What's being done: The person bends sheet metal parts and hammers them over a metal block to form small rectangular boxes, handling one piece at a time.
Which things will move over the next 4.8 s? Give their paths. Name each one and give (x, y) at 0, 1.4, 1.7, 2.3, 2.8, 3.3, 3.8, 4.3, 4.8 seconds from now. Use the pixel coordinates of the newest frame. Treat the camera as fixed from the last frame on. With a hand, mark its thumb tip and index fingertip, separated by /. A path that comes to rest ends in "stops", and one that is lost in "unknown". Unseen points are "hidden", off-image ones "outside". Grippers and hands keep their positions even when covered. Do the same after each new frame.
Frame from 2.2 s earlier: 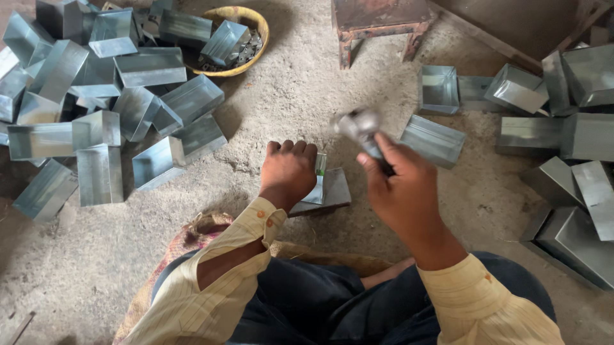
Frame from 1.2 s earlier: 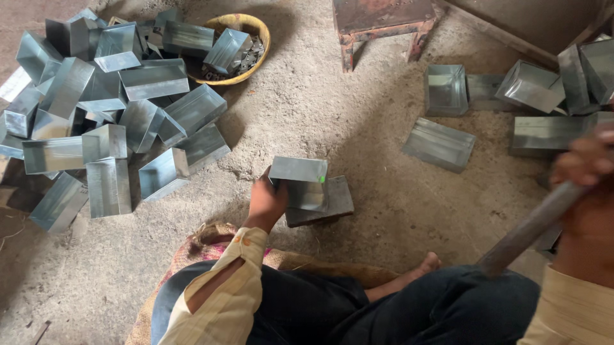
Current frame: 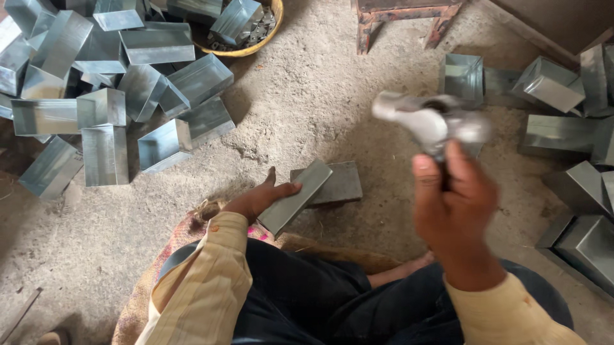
ball-peen hammer: (436, 153) (406, 150) (353, 192) (528, 144) (393, 164) (369, 170) (481, 158) (348, 175) (384, 165)
rectangular sheet metal box: (296, 198) (304, 176) (303, 181) (321, 154) (316, 156) (313, 158) (290, 199) (289, 200) (295, 198)
left hand: (297, 188)/(270, 176) (307, 209)/(291, 151) (308, 216)/(291, 157) (330, 190)/(291, 138) (327, 193)/(286, 140) (322, 195)/(284, 141) (292, 184)/(276, 173) (292, 190)/(274, 175) (308, 206)/(278, 165)
right hand: (421, 160)/(422, 156) (394, 154)/(401, 141) (343, 185)/(348, 179) (512, 145)/(502, 131) (375, 167)/(382, 156) (352, 177)/(361, 162) (469, 164)/(455, 163) (340, 180)/(344, 161) (369, 166)/(377, 167)

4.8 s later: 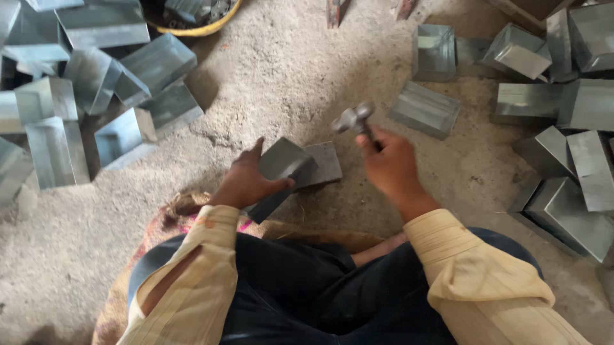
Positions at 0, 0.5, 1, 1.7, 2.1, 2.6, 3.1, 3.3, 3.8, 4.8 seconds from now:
ball-peen hammer: (369, 139) (404, 152) (401, 134) (384, 123) (405, 119) (380, 136) (380, 137) (368, 166) (390, 138) (454, 159)
rectangular sheet metal box: (278, 176) (296, 172) (309, 147) (318, 151) (288, 160) (290, 167) (291, 158) (292, 156) (288, 170) (325, 147)
left hand: (292, 184)/(259, 142) (294, 163)/(274, 138) (290, 156)/(280, 132) (294, 158)/(289, 132) (292, 156)/(299, 146) (290, 146)/(293, 142) (313, 152)/(298, 130) (309, 155)/(299, 126) (277, 159)/(238, 122) (305, 157)/(294, 142)
right hand: (354, 141)/(362, 141) (391, 130)/(389, 128) (387, 131)/(391, 120) (376, 138)/(385, 116) (401, 127)/(409, 108) (371, 140)/(378, 129) (373, 143)/(378, 134) (353, 169)/(361, 162) (379, 140)/(385, 138) (348, 159)/(364, 108)

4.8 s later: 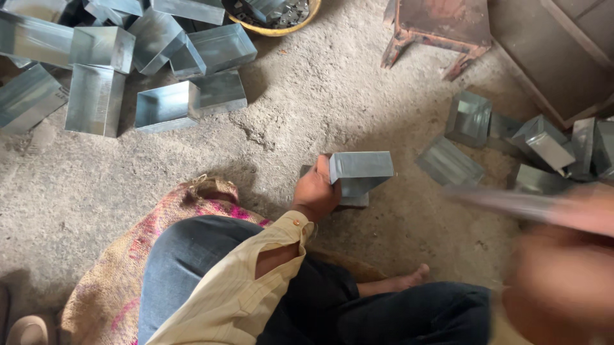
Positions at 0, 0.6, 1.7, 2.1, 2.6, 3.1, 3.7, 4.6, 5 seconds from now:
ball-peen hammer: (547, 211) (301, 162) (381, 182) (535, 173) (491, 181) (448, 188) (461, 195) (411, 195) (389, 205)
rectangular sheet metal box: (360, 172) (361, 172) (354, 172) (317, 176) (324, 174) (323, 184) (325, 175) (295, 191) (305, 172)
left hand: (338, 177)/(332, 161) (337, 175)/(333, 160) (337, 176)/(330, 156) (321, 174)/(333, 165) (332, 168)/(345, 161) (330, 174)/(329, 157) (323, 208)/(327, 149) (309, 179)/(284, 159) (321, 171)/(291, 131)
right hand: (434, 189)/(462, 149) (375, 160)/(384, 133) (376, 193)/(385, 164) (460, 182)/(487, 158) (418, 187)/(428, 174) (409, 193)/(415, 181) (420, 197)/(425, 187) (381, 196)/(383, 176) (367, 206)/(384, 170)

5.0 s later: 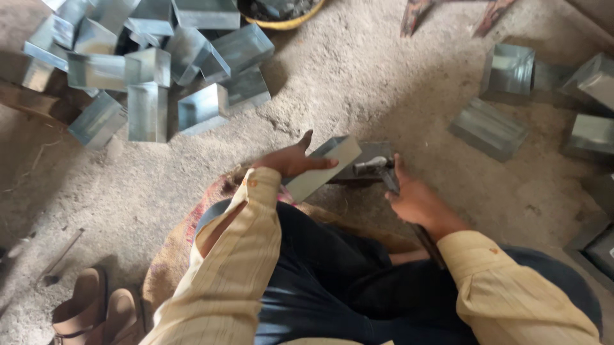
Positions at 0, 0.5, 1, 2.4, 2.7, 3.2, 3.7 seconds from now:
ball-peen hammer: (395, 192) (379, 190) (379, 190) (379, 190) (379, 190) (387, 203) (391, 210)
folded sheet metal box piece: hidden hidden outside outside (545, 159) (351, 160) (339, 161)
left hand: (333, 166)/(306, 131) (169, 48)/(143, 14) (309, 166)/(298, 161) (290, 168)/(276, 168) (287, 152)/(284, 158) (341, 182)/(340, 162) (316, 151)/(317, 137)
right hand: (389, 196)/(406, 158) (399, 197)/(421, 153) (566, 164)/outside outside (557, 168)/outside (331, 214)/(321, 176) (386, 210)/(396, 210)

